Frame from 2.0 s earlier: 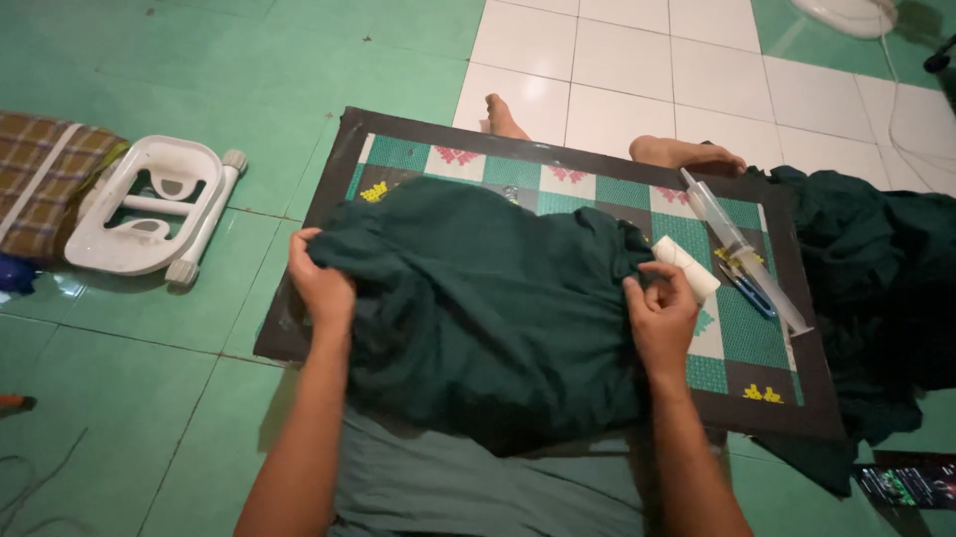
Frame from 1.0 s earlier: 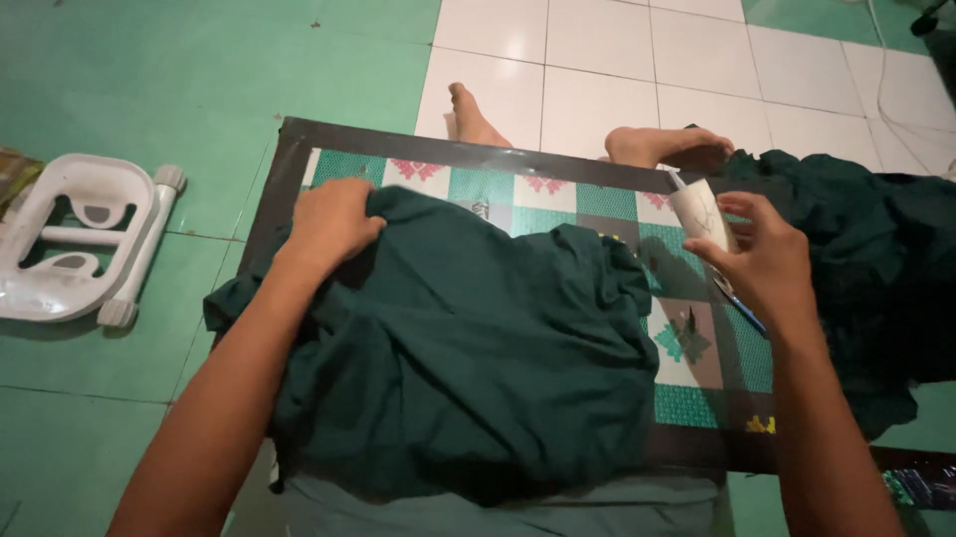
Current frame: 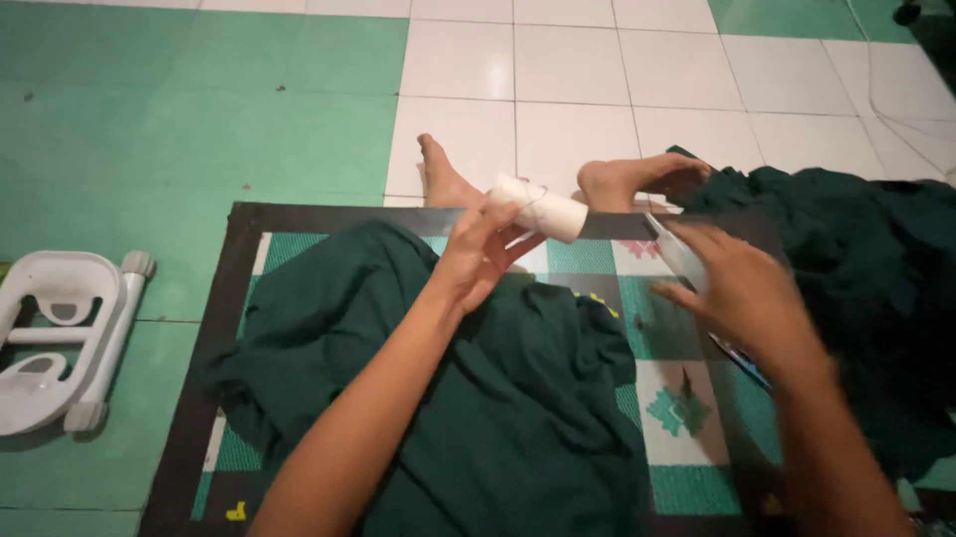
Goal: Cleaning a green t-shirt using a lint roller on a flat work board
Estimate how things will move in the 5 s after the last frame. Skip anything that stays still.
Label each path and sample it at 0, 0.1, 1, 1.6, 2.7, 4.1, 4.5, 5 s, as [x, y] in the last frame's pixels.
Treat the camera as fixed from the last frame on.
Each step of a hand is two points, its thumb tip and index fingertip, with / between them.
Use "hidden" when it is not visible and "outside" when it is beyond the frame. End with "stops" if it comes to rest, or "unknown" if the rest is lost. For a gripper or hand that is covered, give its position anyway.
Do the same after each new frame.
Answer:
dark green t-shirt: [463, 388] [463, 388] [463, 388] [463, 388] [428, 425] [452, 409] [453, 397] [472, 376]
white lint roll: [538, 209] [530, 208] [521, 207] [579, 250] [583, 269] [423, 344] [359, 348] [525, 291]
large clear plastic syringe: [684, 260] [697, 271] [600, 241] [528, 217] [582, 366] [308, 400] [257, 398] [457, 291]
left hand: [515, 206]/[523, 186] [508, 208]/[519, 185] [497, 212]/[495, 179] [560, 270]/[552, 214] [444, 348]/[451, 316] outside outside [306, 325]/[314, 321]
right hand: [657, 291]/[665, 223] [683, 305]/[700, 253] [642, 287]/[633, 243] [571, 285]/[586, 232] [529, 334]/[561, 274] [472, 371]/[421, 338] [407, 368]/[383, 336] [539, 345]/[540, 301]

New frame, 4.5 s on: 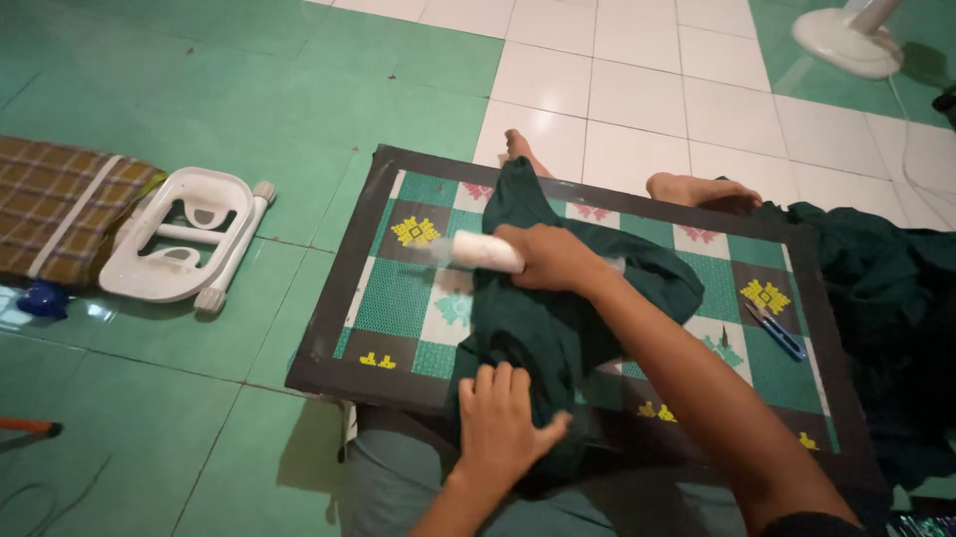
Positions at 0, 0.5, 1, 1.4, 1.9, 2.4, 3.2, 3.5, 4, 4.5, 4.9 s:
dark green t-shirt: [538, 316] [556, 302] [550, 303] [556, 259] [550, 276] [560, 284] [553, 332] [551, 329] [545, 329] [563, 278] [569, 284]
white lint roll: [487, 252] [618, 232] [766, 232] [777, 139] [731, 293] [784, 350] [780, 278] [782, 229] [720, 228] [758, 253] [776, 316]
large clear plastic syringe: [442, 249] [584, 206] [777, 280] [761, 80] [702, 254] [761, 404] [749, 244] [761, 195] [681, 204] [728, 218] [756, 279]
left hand: [563, 417]/[523, 395] [454, 226]/[459, 226] [401, 237]/[406, 236] [407, 98]/[418, 90] [463, 278]/[419, 280] [407, 267]/[413, 260] [425, 290]/[389, 257] [451, 260]/[417, 242] [405, 196]/[393, 176] [416, 263]/[389, 269] [465, 362]/[440, 302]
right hand: [517, 276]/[503, 249] [620, 276]/[623, 247] [735, 288]/[738, 253] [740, 190]/[763, 163] [703, 334]/[720, 319] [713, 382]/[739, 355] [768, 316]/[787, 292] [766, 267]/[794, 242] [704, 280]/[711, 246] [739, 296]/[759, 267] [750, 335]/[822, 309]

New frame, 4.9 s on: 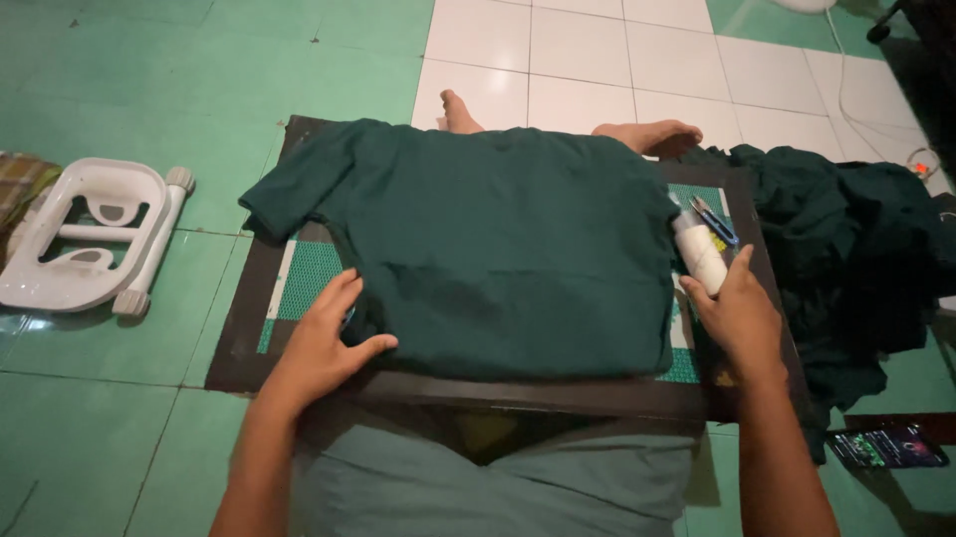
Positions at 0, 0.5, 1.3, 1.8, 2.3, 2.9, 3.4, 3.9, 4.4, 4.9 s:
dark green t-shirt: [500, 246] [498, 250] [504, 250] [490, 248] [476, 240] [474, 225] [471, 228] [463, 229] [470, 310] [479, 315]
large clear plastic syringe: [686, 222] [726, 326] stops
left hand: [392, 339]/[363, 279] [364, 319]/[371, 286] [356, 327]/[387, 279] [367, 309]/[379, 272] [313, 291]/[317, 264] [289, 261]/[301, 264] [304, 271]/[319, 254] [315, 279]/[312, 259] [216, 319]/[248, 279] [264, 315]/[263, 318]
right hand: [684, 279]/[752, 247] [685, 294]/[746, 268] [660, 347]/[648, 319] [614, 329]/[601, 300] [622, 286]/[606, 276] [625, 243]/[615, 246] [578, 287]/[563, 259] [579, 293]/[579, 283] [723, 298]/[715, 274] [693, 332]/[695, 300]

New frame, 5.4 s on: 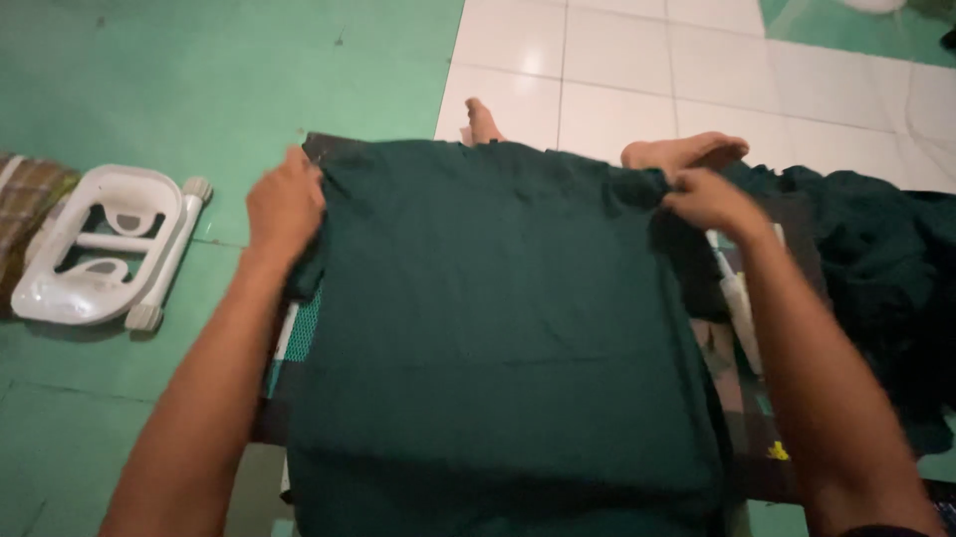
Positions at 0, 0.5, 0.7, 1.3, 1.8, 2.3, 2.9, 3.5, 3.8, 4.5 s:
dark green t-shirt: [500, 328] [500, 340] [500, 340] [500, 340] [500, 340] [478, 342] [514, 353] [516, 380] stops
white lint roll: [739, 310] [739, 310] [739, 310] [739, 310] [739, 310] [771, 336] [951, 408] [723, 372] [827, 335] [807, 194]
large clear plastic syringe: [726, 268] [726, 268] [726, 268] [726, 268] [781, 383] [732, 291] [949, 336] [687, 322] [810, 264] [770, 157]
left hand: [314, 173]/[302, 175] [322, 147]/[302, 127] [421, 273]/[393, 232] [426, 431]/[404, 345] [605, 455]/[588, 362] [716, 301]/[700, 243] [793, 402]/[796, 333] [458, 377]/[424, 313] [452, 390]/[416, 325] [819, 364]/[807, 305]
right hand: [662, 205]/[673, 204] [680, 158]/[712, 111] [616, 272]/[625, 216] [604, 430]/[626, 365] [771, 411]/[829, 381] [771, 374]/[797, 363] [935, 428]/[944, 442] [726, 415]/[754, 388] [823, 379]/[844, 357] [802, 219]/[822, 208]

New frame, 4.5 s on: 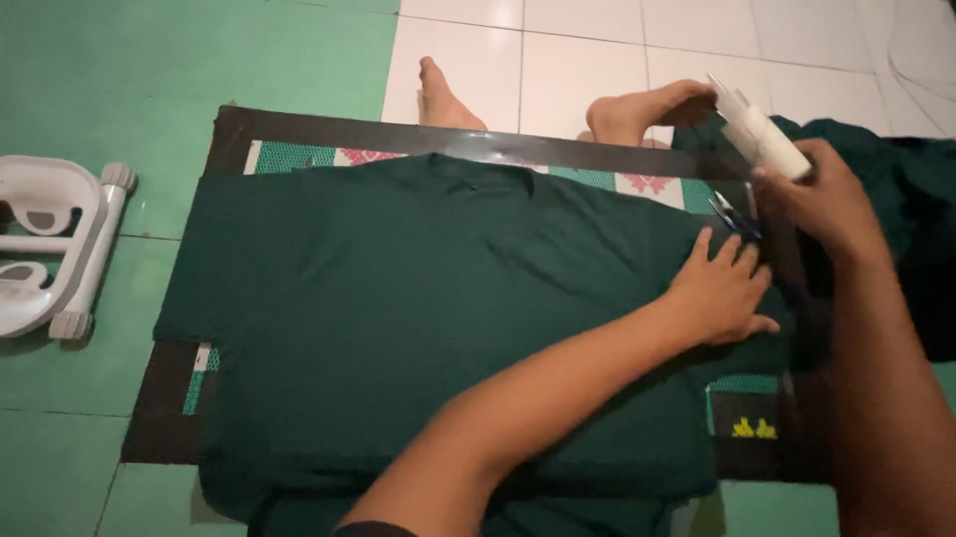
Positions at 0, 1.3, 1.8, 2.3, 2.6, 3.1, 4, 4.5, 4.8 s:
dark green t-shirt: [456, 343] [456, 343] [456, 343] [456, 343] [456, 343] [456, 343] [456, 343] [476, 373] [481, 379]
white lint roll: [768, 145] [770, 131] [391, 285] [394, 288] [400, 194] [463, 105] [772, 291] [619, 472] [711, 484]
large clear plastic syringe: [732, 106] [746, 83] [453, 282] [455, 283] [457, 200] [518, 140] [753, 219] [583, 416] [664, 427]
left hand: [777, 328]/[766, 266] [689, 410]/[664, 325] [306, 391]/[223, 316] [299, 388]/[206, 311] [304, 387]/[212, 310] [295, 377]/[210, 313] [202, 411]/[167, 390] [251, 505]/[227, 511] [274, 526]/outside
right hand: [760, 174]/[782, 160] [758, 170]/[780, 135] [384, 344]/[382, 285] [433, 321]/[430, 291] [434, 229]/[438, 214] [510, 169]/[517, 152] [791, 365]/[788, 355] outside outside

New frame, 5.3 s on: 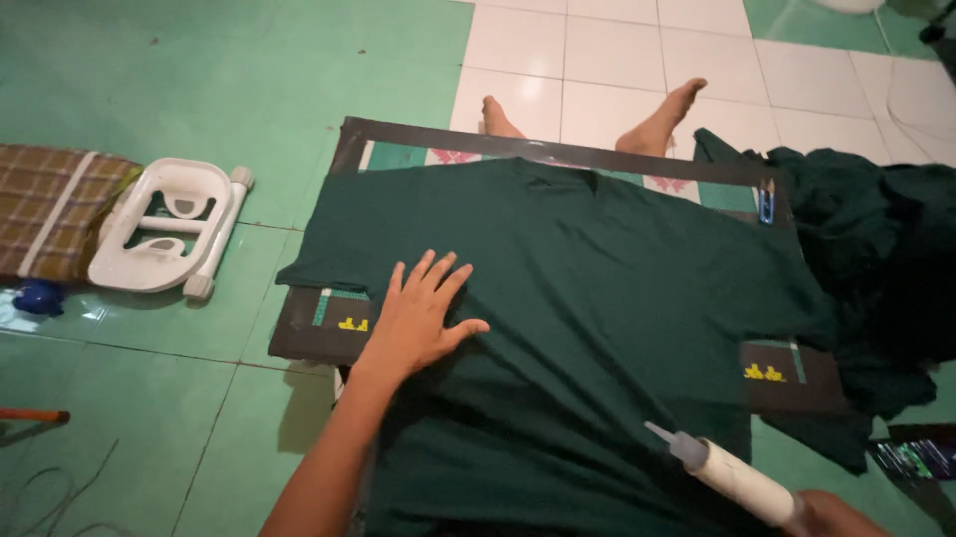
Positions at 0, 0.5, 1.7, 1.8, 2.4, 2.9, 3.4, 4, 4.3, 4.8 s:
dark green t-shirt: [553, 343] [525, 322] stops
white lint roll: [742, 483] [716, 313] [449, 206] [449, 181] [454, 182] [445, 203] [446, 203] [446, 171] [468, 128] [432, 278]
large clear plastic syringe: [689, 449] [675, 272] [489, 207] [491, 182] [405, 176] [489, 202] [489, 203] [490, 179] [509, 154] [480, 277]
left hand: [484, 327]/[468, 270] [470, 317]/[452, 256] [501, 335]/[479, 274] [499, 335]/[480, 274] [501, 331]/[478, 274] [497, 329]/[476, 280] [490, 312]/[471, 277] [424, 272]/[380, 224] [416, 265]/[379, 224] [356, 239]/[346, 209]
right hand: [762, 507]/[769, 490] [741, 362]/[746, 314] [501, 212]/[500, 201] [501, 192]/[503, 184] [503, 195]/[493, 174] [488, 221]/[484, 197] [494, 214]/[487, 198] [507, 194]/[499, 178] [527, 179]/[521, 154] [493, 288]/[477, 268]

